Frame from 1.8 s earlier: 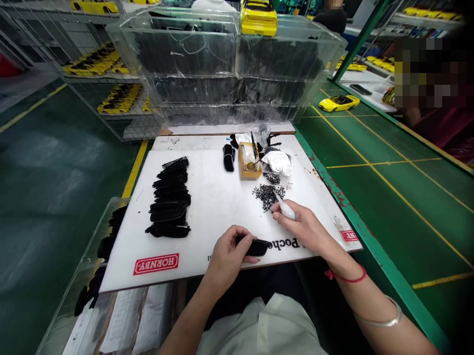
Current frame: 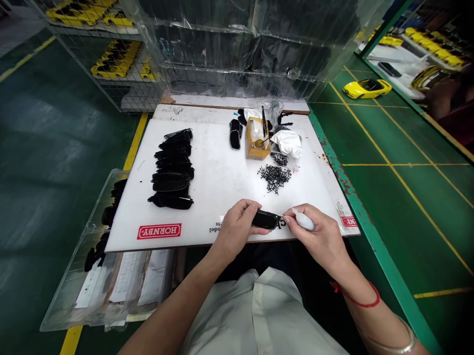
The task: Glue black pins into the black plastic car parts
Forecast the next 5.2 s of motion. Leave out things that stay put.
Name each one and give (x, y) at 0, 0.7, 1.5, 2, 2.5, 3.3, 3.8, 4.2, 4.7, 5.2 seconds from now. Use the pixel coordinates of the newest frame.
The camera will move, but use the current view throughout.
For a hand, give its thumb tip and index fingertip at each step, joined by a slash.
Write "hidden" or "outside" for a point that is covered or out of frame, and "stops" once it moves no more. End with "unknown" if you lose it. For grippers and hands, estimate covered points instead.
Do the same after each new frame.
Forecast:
white glue bottle: (304, 220) (296, 217) (303, 219) (308, 221) (308, 224) (317, 221) (333, 239) (326, 235) (323, 234) (322, 235)
black plastic car part: (264, 220) (267, 219) (273, 218) (276, 217) (276, 218) (275, 219) (276, 221) stops
left hand: (257, 202)/(262, 210) (260, 205)/(264, 212) (275, 217)/(277, 217) (285, 216)/(284, 219) (282, 217)/(282, 220) (278, 220)/(276, 221) (273, 219)/(274, 220) stops
right hand: (287, 218)/(286, 218) (280, 215)/(280, 216) (284, 220)/(280, 213) (288, 222)/(287, 214) (287, 223)/(286, 217) (310, 224)/(304, 212) (322, 230)/(322, 226) (314, 227)/(315, 223) stops

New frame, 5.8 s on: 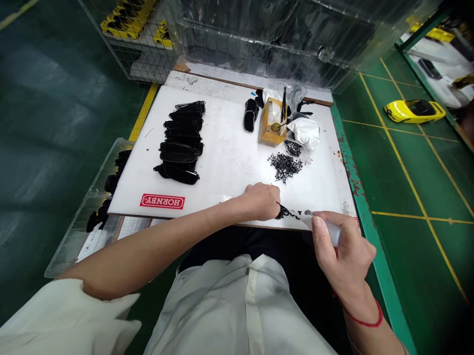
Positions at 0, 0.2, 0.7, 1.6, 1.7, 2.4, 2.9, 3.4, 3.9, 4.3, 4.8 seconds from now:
white glue bottle: (327, 230) (335, 232) (339, 169) (347, 167) (339, 180) (348, 170) (302, 119) (291, 176) (286, 178) (286, 179) (292, 194)
black plastic car part: (281, 211) (281, 211) (275, 204) (257, 188) (258, 188) (257, 189) (247, 203) (248, 211) (252, 214) (257, 215) (269, 216)
thin metal pick: hidden hidden hidden (307, 161) (295, 173) (311, 162) (287, 112) hidden hidden hidden hidden
left hand: (277, 206)/(278, 208) (277, 206)/(278, 208) (274, 201)/(277, 197) (257, 189)/(256, 184) (256, 189)/(256, 184) (258, 191)/(256, 184) (248, 201)/(245, 193) (252, 202)/(247, 203) (252, 198)/(249, 207) (258, 199)/(255, 209) (272, 198)/(271, 208)
right hand: (314, 220)/(317, 217) (322, 222)/(324, 219) (331, 173)/(335, 173) (321, 156)/(324, 152) (315, 170)/(317, 167) (322, 160)/(324, 155) (298, 116)/(293, 113) (283, 177)/(281, 178) (280, 180)/(280, 178) (280, 180)/(281, 181) (274, 201)/(278, 204)

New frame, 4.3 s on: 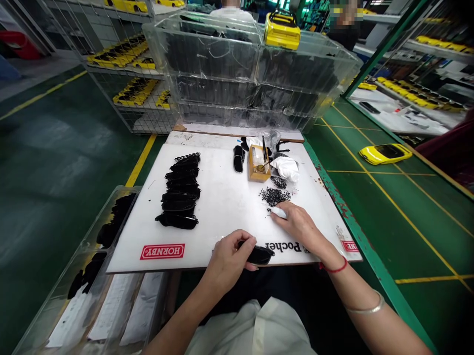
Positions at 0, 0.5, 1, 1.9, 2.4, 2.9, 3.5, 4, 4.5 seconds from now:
white glue bottle: (278, 212) (285, 229) (293, 236) (287, 241) (279, 241) (289, 239) (290, 242) (287, 241) (329, 243)
black plastic car part: (257, 254) (267, 254) (273, 265) (265, 247) (264, 247) (276, 263) (275, 269) (271, 269) (275, 246)
left hand: (255, 237)/(255, 247) (267, 236)/(268, 246) (268, 238)/(269, 249) (260, 244)/(261, 237) (262, 247)/(263, 236) (267, 248)/(271, 243) (275, 248)/(276, 247) (270, 248)/(274, 247) (266, 234)/(268, 228)
right hand: (273, 214)/(275, 214) (270, 238)/(274, 240) (277, 241)/(275, 238) (272, 240)/(274, 243) (268, 240)/(269, 242) (272, 245)/(271, 243) (274, 247)/(274, 248) (274, 246)/(275, 241) (312, 239)/(319, 227)

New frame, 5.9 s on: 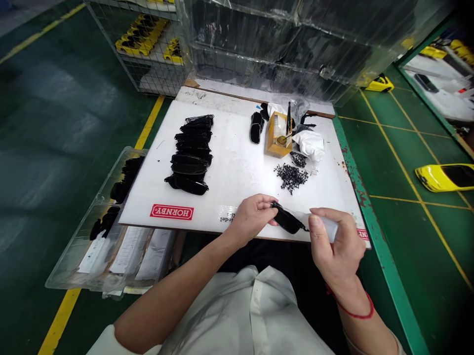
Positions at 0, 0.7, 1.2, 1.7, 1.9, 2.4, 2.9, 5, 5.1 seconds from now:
white glue bottle: (324, 226) (326, 226) (328, 226) (328, 227) (327, 227) (344, 197) (308, 133) (314, 148) (311, 163)
black plastic car part: (287, 219) (288, 219) (287, 219) (287, 220) (287, 220) (286, 218) (275, 202) hidden hidden
left hand: (277, 210)/(279, 203) (277, 210)/(279, 204) (277, 210)/(279, 204) (277, 211)/(279, 204) (277, 211)/(279, 204) (276, 210)/(279, 203) (267, 194)/(267, 188) unknown
right hand: (311, 219)/(314, 212) (313, 218)/(315, 213) (315, 218)/(317, 213) (315, 218)/(317, 213) (314, 218)/(315, 212) (347, 192)/(339, 188) (295, 131)/(294, 130) (302, 144)/(300, 139) (301, 159)/(299, 154)

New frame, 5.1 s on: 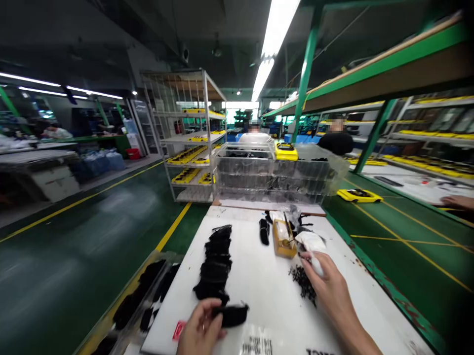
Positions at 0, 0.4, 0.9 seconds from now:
white glue bottle: (316, 265) (341, 318) (338, 324)
right hand: (305, 261)/(304, 255) (322, 315)/(322, 307) (321, 318)/(320, 312)

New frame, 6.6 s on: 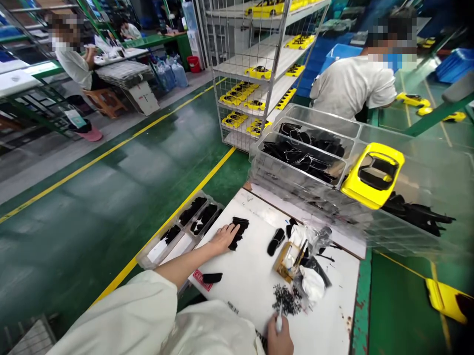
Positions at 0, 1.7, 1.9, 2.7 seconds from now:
bunch of black plastic car parts: (237, 235) hidden (314, 126) hidden

